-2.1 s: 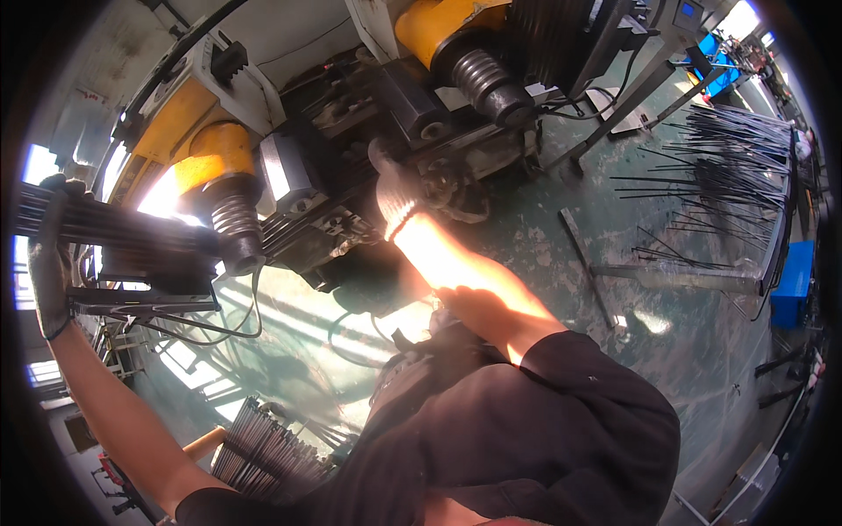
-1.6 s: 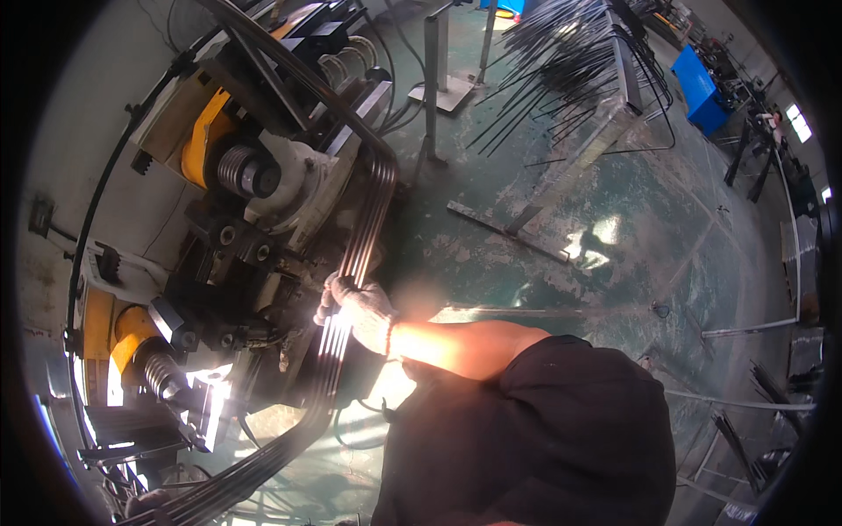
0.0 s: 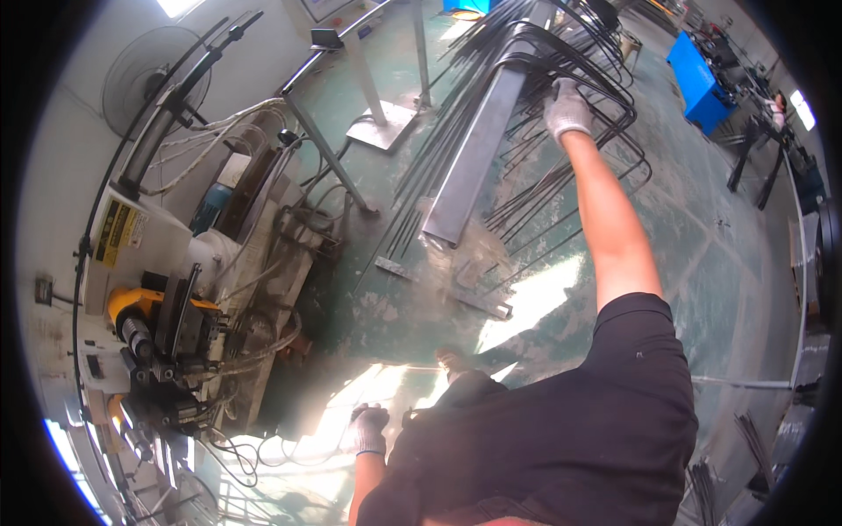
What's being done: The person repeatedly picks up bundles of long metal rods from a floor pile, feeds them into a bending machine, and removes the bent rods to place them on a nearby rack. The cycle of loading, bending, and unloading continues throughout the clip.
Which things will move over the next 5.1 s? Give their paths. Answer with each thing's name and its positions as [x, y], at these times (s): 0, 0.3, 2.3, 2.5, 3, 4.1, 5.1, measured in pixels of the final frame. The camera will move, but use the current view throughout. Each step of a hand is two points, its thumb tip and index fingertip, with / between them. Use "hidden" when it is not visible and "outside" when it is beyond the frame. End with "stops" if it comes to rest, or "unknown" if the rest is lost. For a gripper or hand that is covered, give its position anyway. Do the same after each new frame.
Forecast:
left hand: [370, 412]/[364, 404] [376, 419]/[368, 415] outside outside outside outside outside
right hand: [550, 104]/[561, 91] [531, 156]/[551, 150] outside outside outside outside outside

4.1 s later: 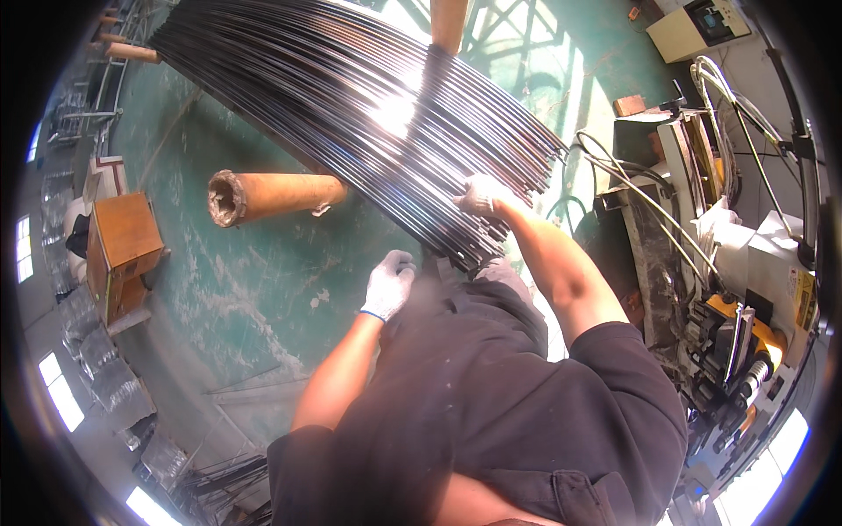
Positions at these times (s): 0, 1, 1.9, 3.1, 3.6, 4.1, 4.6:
bundle of dark metal rods: [375, 138] [405, 217] [694, 365] [727, 349] [730, 336] [726, 333] [714, 353]
left hand: [407, 272]/[407, 261] [414, 214]/[422, 205] [759, 284]/[764, 274] [738, 218]/[734, 224] [739, 183]/[739, 189] [739, 214]/[738, 218] [729, 162]/[726, 159]
right hand: [452, 204]/[466, 197] [564, 362]/[569, 364] [669, 395]/[670, 390] [726, 387]/[726, 385] [727, 377]/[727, 379] [723, 377]/[724, 377] [722, 382]/[720, 378]

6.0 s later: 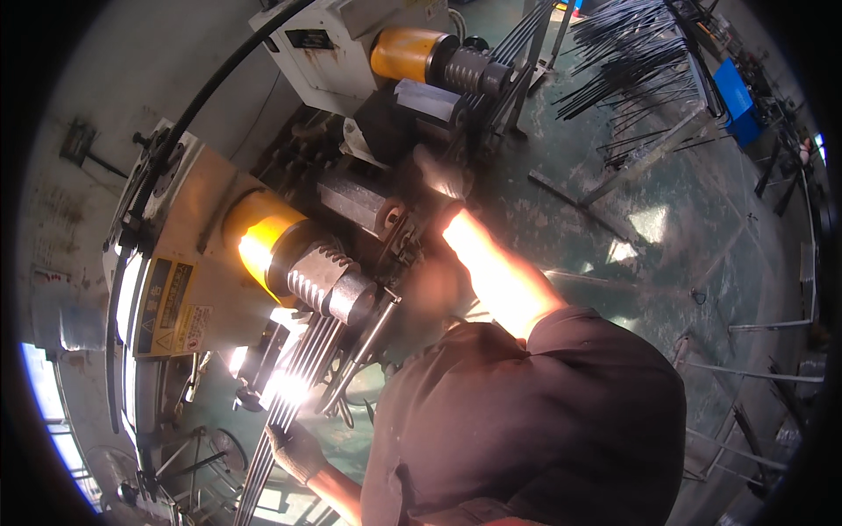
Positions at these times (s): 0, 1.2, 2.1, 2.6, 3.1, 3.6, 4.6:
bundle of dark metal rods: [401, 243] [311, 359] [241, 493] [246, 487] [249, 486] [263, 436] [405, 196]
left hand: [278, 425]/[280, 419] [255, 490]/[252, 478] [240, 524]/outside outside/[234, 524] outside/[234, 521] outside/[236, 525] [353, 409]/[353, 404]
right hand: [413, 157]/[412, 165] [466, 204]/[474, 207] [470, 310]/[478, 318] [458, 327]/[467, 325] [459, 334]/[468, 331] [447, 349]/[457, 353] [514, 286]/[520, 292]

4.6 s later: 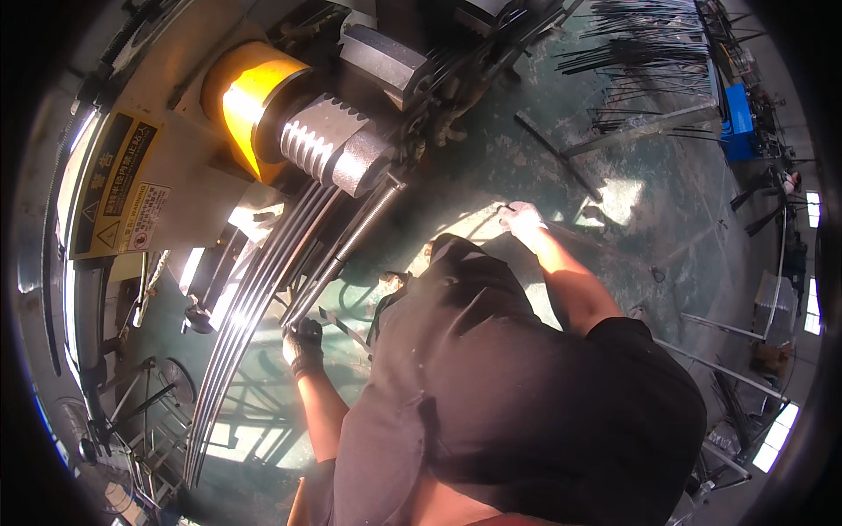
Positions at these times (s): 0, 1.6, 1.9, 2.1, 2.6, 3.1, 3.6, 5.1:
bundle of dark metal rods: [408, 118] [408, 118] [408, 118] [408, 118] [439, 50] [435, 56] [428, 72] [427, 81]
left hand: [310, 328]/[310, 323] [301, 328]/[308, 321] [278, 355]/[275, 355] [227, 396]/[228, 375] [107, 419]/[101, 404] unknown
right hand: [500, 212]/[504, 220] [511, 213]/[518, 218] [529, 144]/[531, 149] [565, 82]/[565, 84] outside unknown

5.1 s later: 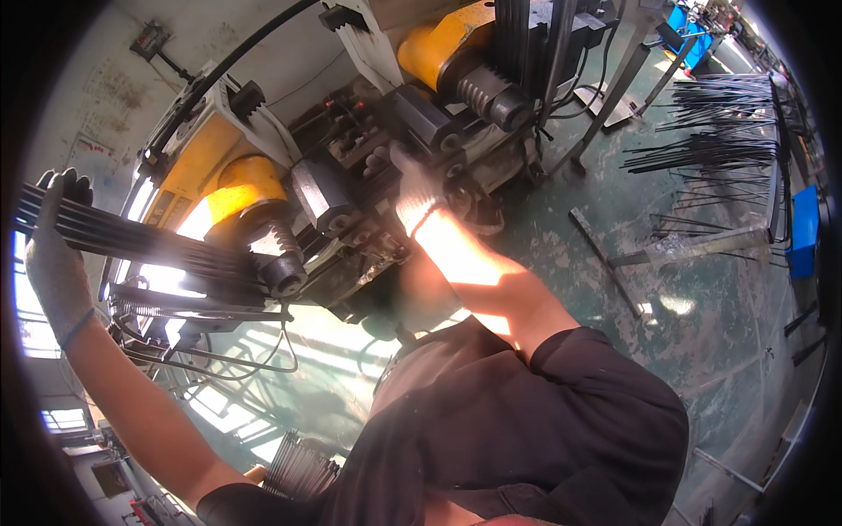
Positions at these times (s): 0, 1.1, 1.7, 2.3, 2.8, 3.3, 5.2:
bundle of dark metal rods: [392, 195] [403, 194] [427, 214] [744, 268] [749, 230] hidden hidden
left hand: [62, 191]/[63, 172] [85, 248]/[89, 222] [93, 281]/[91, 257] [518, 355]/[522, 348] [629, 309]/[623, 300] [629, 344]/[615, 339] outside/[397, 523]
right hand: [395, 143]/[389, 143] [387, 182]/[379, 175] [423, 199]/[420, 202] [761, 258]/[753, 259] [760, 226]/[761, 227] [754, 212]/[756, 209] [341, 481]/[326, 468]

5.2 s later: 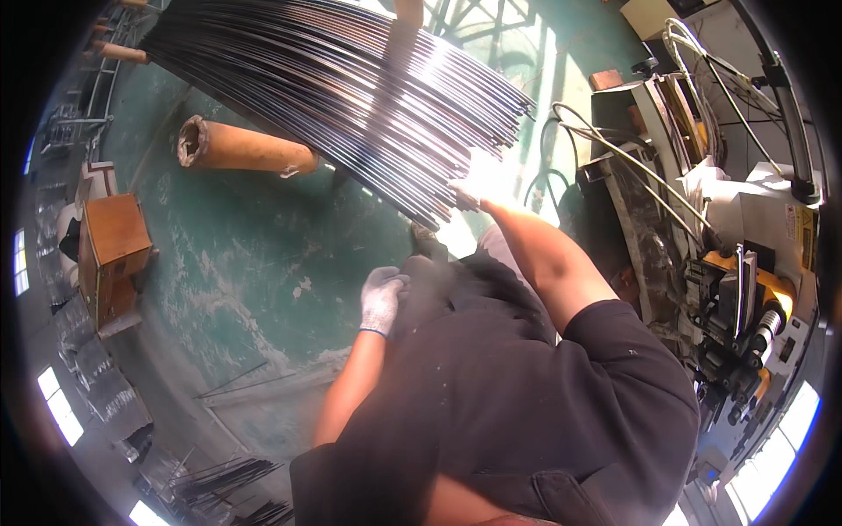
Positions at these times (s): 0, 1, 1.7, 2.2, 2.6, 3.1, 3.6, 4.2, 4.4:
bundle of dark metal rods: hidden [361, 111] [351, 120] [388, 172] [544, 270] [686, 302] [723, 308] [730, 301] [730, 289]
left hand: [398, 283]/[395, 271] [372, 243]/[370, 231] [378, 184]/[384, 184] [380, 146]/[391, 149] [462, 148]/[464, 146] [720, 184]/[718, 173] [709, 125]/[709, 125] [715, 152]/[712, 148] [719, 174]/[714, 170]
right hand: [458, 179]/[476, 157] [438, 162]/[446, 159] [506, 222]/[515, 216] [567, 342]/[571, 339] [625, 369]/[627, 372] [673, 351]/[675, 348] [715, 381]/[711, 370] [733, 363]/[727, 359] [732, 337]/[729, 339]

